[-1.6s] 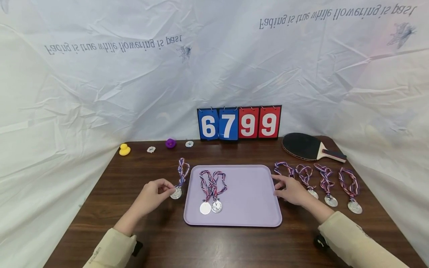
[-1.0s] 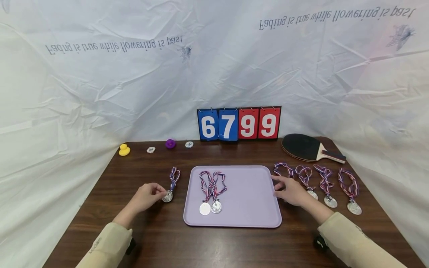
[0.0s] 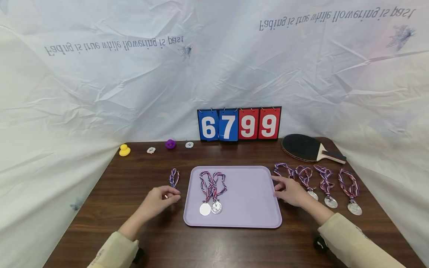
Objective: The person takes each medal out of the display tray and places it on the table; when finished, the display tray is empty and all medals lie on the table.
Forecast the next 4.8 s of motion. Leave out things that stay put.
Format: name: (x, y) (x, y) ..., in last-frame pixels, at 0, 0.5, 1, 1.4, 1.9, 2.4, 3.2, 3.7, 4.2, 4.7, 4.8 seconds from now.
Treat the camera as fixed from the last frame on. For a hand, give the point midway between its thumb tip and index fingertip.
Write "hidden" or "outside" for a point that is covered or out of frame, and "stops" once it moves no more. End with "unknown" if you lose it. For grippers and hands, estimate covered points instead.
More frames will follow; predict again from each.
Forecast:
silver medal with striped ribbon: (205, 208) (205, 208) (205, 208) (206, 208) (204, 208) (202, 207) (190, 194) (170, 180) (151, 177) (146, 191) (145, 196)
left hand: (179, 198) (197, 209) (201, 210) (202, 212) (200, 211) (199, 209) (186, 195) (165, 181) (146, 179) (141, 193) (141, 196)

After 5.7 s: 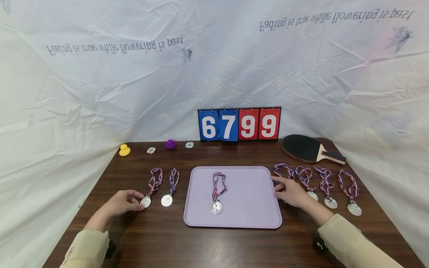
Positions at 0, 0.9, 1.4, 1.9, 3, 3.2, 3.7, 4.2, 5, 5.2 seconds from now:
silver medal with striped ribbon: (217, 206) (217, 206) (217, 206) (217, 206) (217, 206) (217, 206) (212, 199) (198, 189) (153, 169) (144, 165)
left hand: (143, 205) (186, 195) (210, 208) (213, 208) (214, 209) (214, 208) (209, 199) (192, 189) (148, 170) (139, 167)

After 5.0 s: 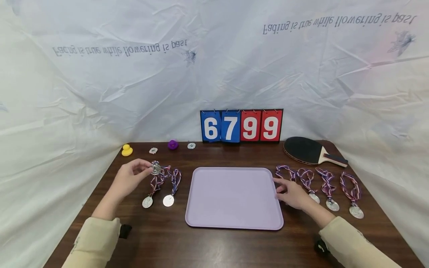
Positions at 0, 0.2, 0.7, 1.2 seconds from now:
silver medal with striped ribbon: (156, 168) (147, 165) (136, 163) (132, 181)
left hand: (151, 169) (142, 166) (131, 165) (127, 182)

